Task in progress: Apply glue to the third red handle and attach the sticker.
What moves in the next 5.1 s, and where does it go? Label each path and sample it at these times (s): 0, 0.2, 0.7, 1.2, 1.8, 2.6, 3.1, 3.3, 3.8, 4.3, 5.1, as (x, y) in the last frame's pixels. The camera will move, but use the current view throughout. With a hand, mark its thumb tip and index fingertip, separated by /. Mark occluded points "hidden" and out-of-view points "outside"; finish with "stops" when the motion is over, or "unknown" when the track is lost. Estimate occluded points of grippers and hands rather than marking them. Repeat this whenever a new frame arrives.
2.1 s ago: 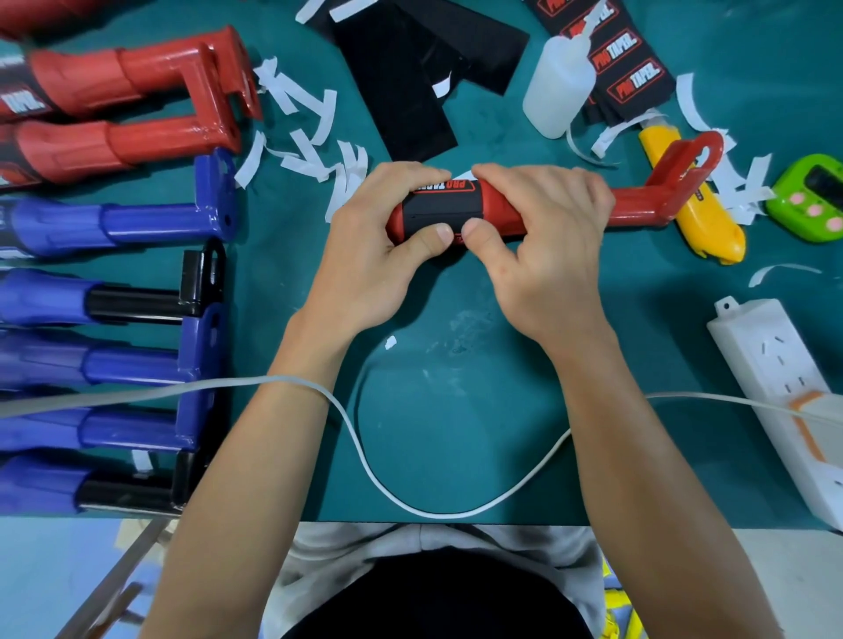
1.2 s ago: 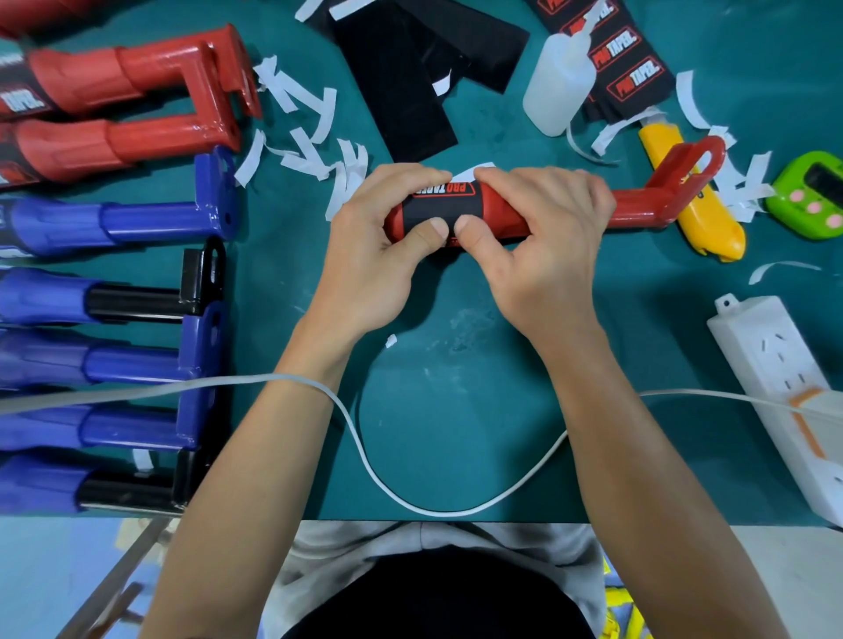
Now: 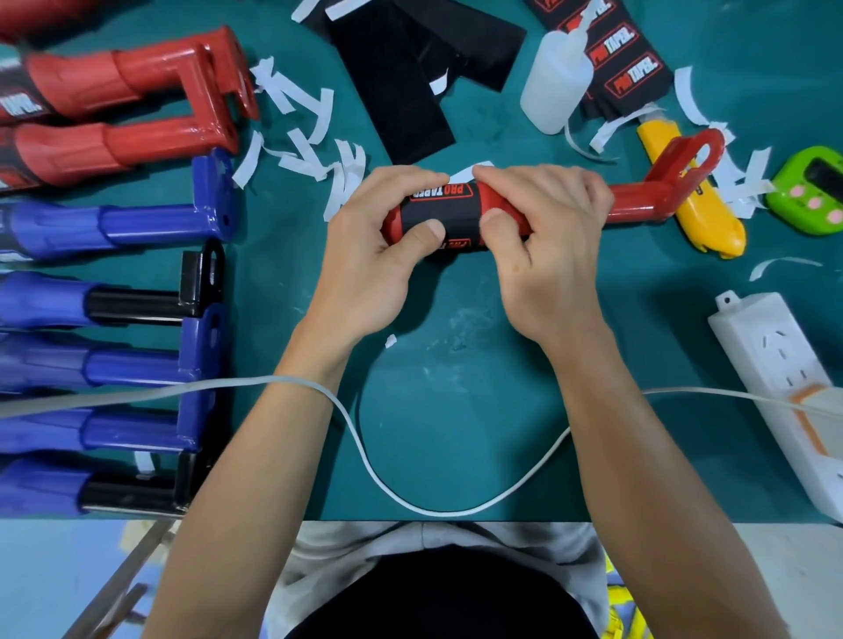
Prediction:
left hand: (432, 231)/(442, 185) (435, 231)/(444, 183) (423, 246)/(431, 186) (418, 237)/(432, 185) (415, 230)/(437, 182) (423, 239)/(438, 186) (414, 196)/(429, 181) (411, 201)/(428, 174) (434, 205)/(438, 178) (433, 205)/(437, 180) (406, 179)/(431, 177)
right hand: (495, 206)/(481, 176) (463, 212)/(479, 176) (466, 208)/(479, 174) (466, 211)/(479, 177) (466, 212)/(479, 177) (464, 211)/(480, 174) (475, 195)/(482, 172) (486, 192)/(482, 169) (461, 238)/(446, 208) (411, 294)/(388, 257) (546, 177)/(536, 199)

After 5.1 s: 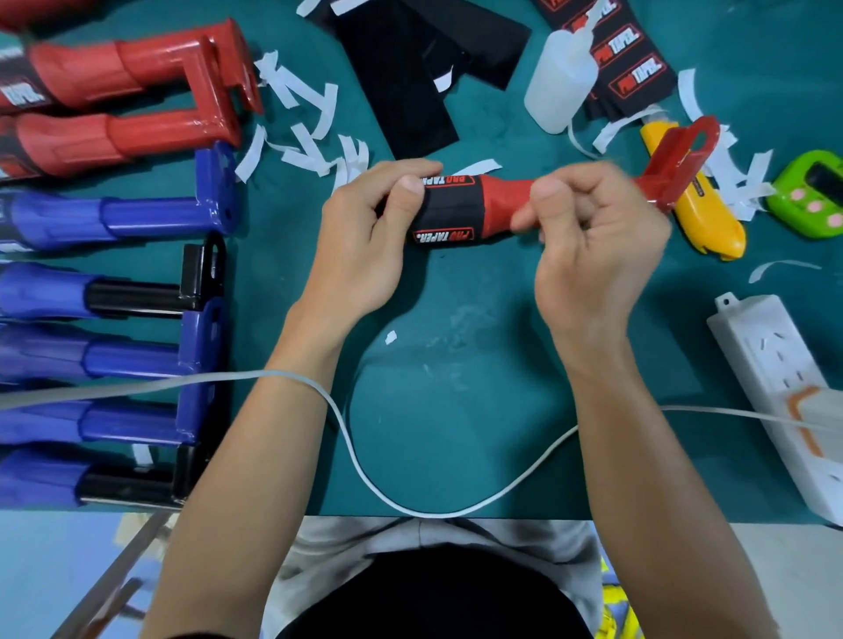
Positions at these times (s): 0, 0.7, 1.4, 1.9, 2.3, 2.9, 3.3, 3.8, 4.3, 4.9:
red handle with black ProTaper sticker: (533, 204) (542, 208) (546, 210) (543, 211) (541, 213) (534, 205) (500, 225) (484, 221) (471, 221) (57, 89)
left hand: (409, 176)/(433, 175) (418, 207)/(439, 178) (441, 198)/(446, 175) (440, 207)/(449, 177) (419, 199)/(443, 178) (400, 171)/(430, 165) (402, 185)/(404, 146) (366, 164)/(375, 131) (338, 163)/(366, 151) outside
right hand: (549, 176)/(539, 198) (526, 195)/(535, 137) (460, 209)/(501, 155) (485, 195)/(497, 158) (482, 197)/(494, 160) (563, 239)/(550, 183) (486, 237)/(506, 198) (470, 232)/(493, 194) (475, 247)/(482, 194) (98, 122)/(30, 31)

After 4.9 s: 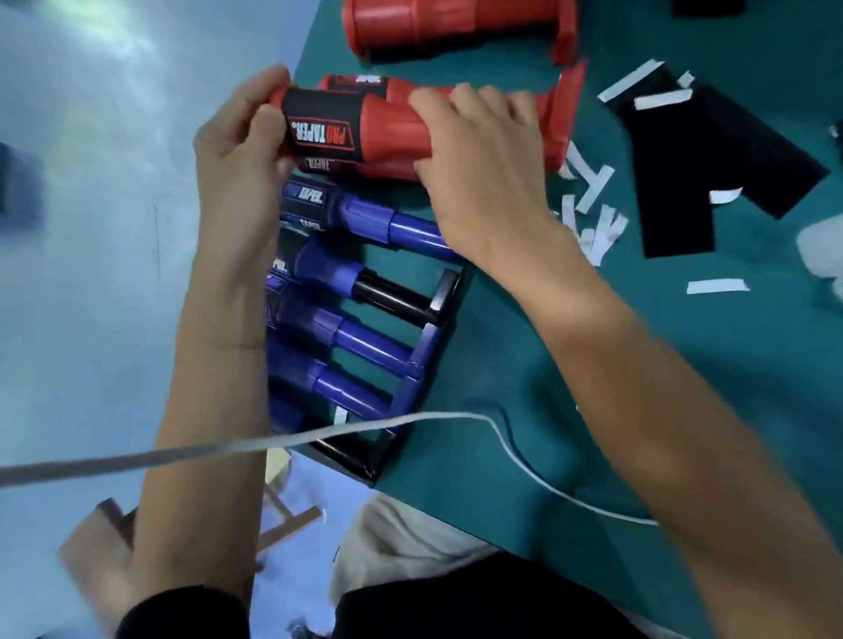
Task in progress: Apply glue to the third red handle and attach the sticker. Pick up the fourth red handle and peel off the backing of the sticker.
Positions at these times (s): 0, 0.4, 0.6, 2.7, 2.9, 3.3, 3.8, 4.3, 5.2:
red handle with black ProTaper sticker: (419, 130) (411, 114) (417, 118) (439, 121) stops
plain red handle: (464, 16) (464, 16) (464, 16) (771, 336) (768, 334) (783, 341) stops
black sticker with white backing strip: outside outside outside outside outside (758, 222) (640, 274) (581, 328) (593, 377)
left hand: (278, 132)/(294, 96) (298, 107)/(303, 79) (292, 94)/(277, 72) (643, 286)/(666, 256) (644, 285)/(660, 260) (659, 258)/(670, 247) (668, 256)/(660, 331) (665, 308)/(699, 299) (695, 326)/(697, 327)
right hand: (434, 161)/(426, 87) (457, 136)/(431, 53) (489, 148)/(464, 75) outside outside unknown

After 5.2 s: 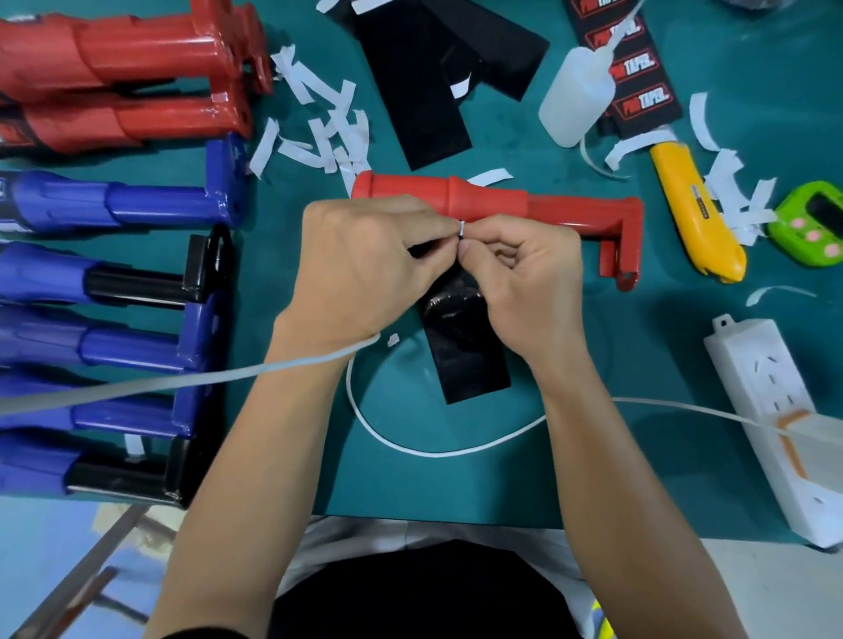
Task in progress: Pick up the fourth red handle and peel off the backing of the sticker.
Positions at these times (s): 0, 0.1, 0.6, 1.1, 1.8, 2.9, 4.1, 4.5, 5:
black sticker with white backing strip: (458, 316) (461, 320) (462, 320) (463, 321) (456, 318) (459, 313) (487, 278) (470, 275) (478, 281)
left hand: (446, 220)/(451, 222) (442, 223)/(447, 224) (437, 234)/(453, 229) (439, 232)/(449, 228) (434, 235)/(447, 231) (438, 225)/(455, 216) (446, 220)/(457, 207) (460, 229)/(454, 224) (454, 242)/(463, 228)
right hand: (463, 247)/(449, 242) (462, 247)/(447, 247) (464, 244)/(449, 243) (467, 241)/(450, 247) (464, 239)/(451, 242) (466, 239)/(453, 244) (518, 208)/(511, 211) (486, 224)/(477, 220) (484, 221)/(476, 216)

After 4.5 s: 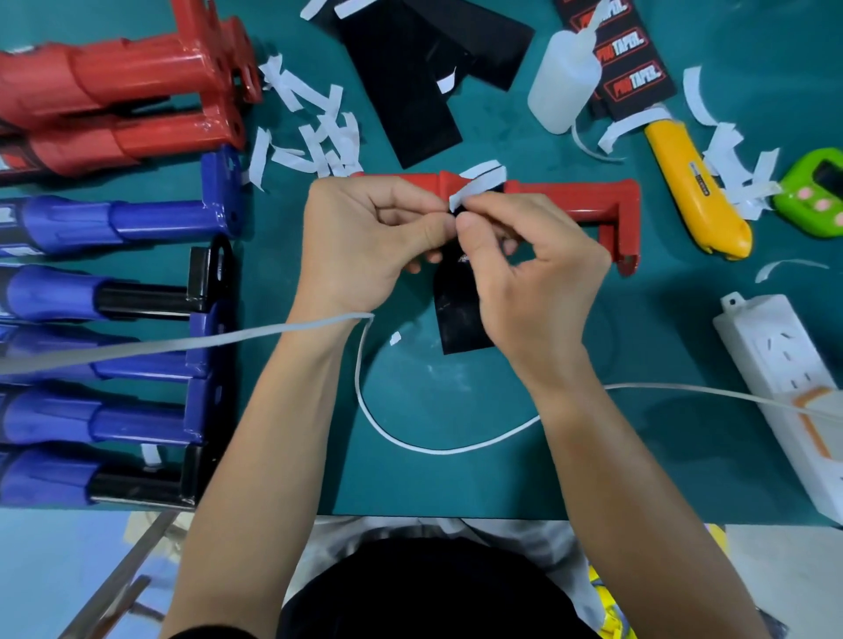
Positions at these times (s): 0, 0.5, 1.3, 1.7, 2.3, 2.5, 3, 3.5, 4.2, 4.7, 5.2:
black sticker with white backing strip: (464, 267) (473, 272) (477, 281) (478, 287) (474, 290) (481, 302) (457, 309) (469, 252) (494, 295) (488, 301) (490, 301)
left hand: (452, 222)/(445, 218) (448, 236)/(454, 221) (454, 237)/(461, 224) (451, 238)/(451, 228) (444, 241)/(447, 238) (451, 248)/(455, 245) (441, 246)/(448, 248) (425, 200)/(423, 174) (443, 224)/(451, 221) (433, 230)/(444, 235) (435, 233)/(449, 232)
right hand: (477, 215)/(468, 212) (476, 212)/(466, 208) (475, 218)/(470, 217) (481, 219)/(475, 229) (483, 218)/(470, 230) (495, 217)/(479, 226) (487, 204)/(476, 217) (488, 208)/(471, 189) (483, 240)/(500, 268) (481, 242)/(484, 265) (484, 240)/(476, 261)

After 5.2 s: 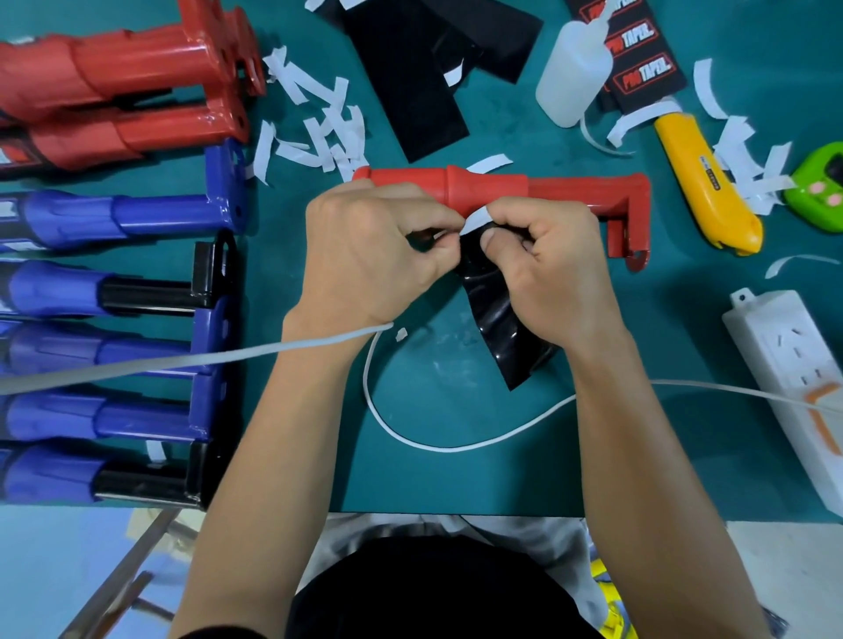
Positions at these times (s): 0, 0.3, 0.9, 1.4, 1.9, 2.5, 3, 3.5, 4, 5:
right hand: (491, 235)/(483, 256) (488, 239)/(484, 260) (486, 243)/(490, 266) (488, 241)/(474, 257) (486, 239)/(463, 251) (485, 238)/(462, 250) (476, 239)/(461, 259) (485, 235)/(517, 264) (479, 239)/(509, 265) (476, 238)/(510, 268)

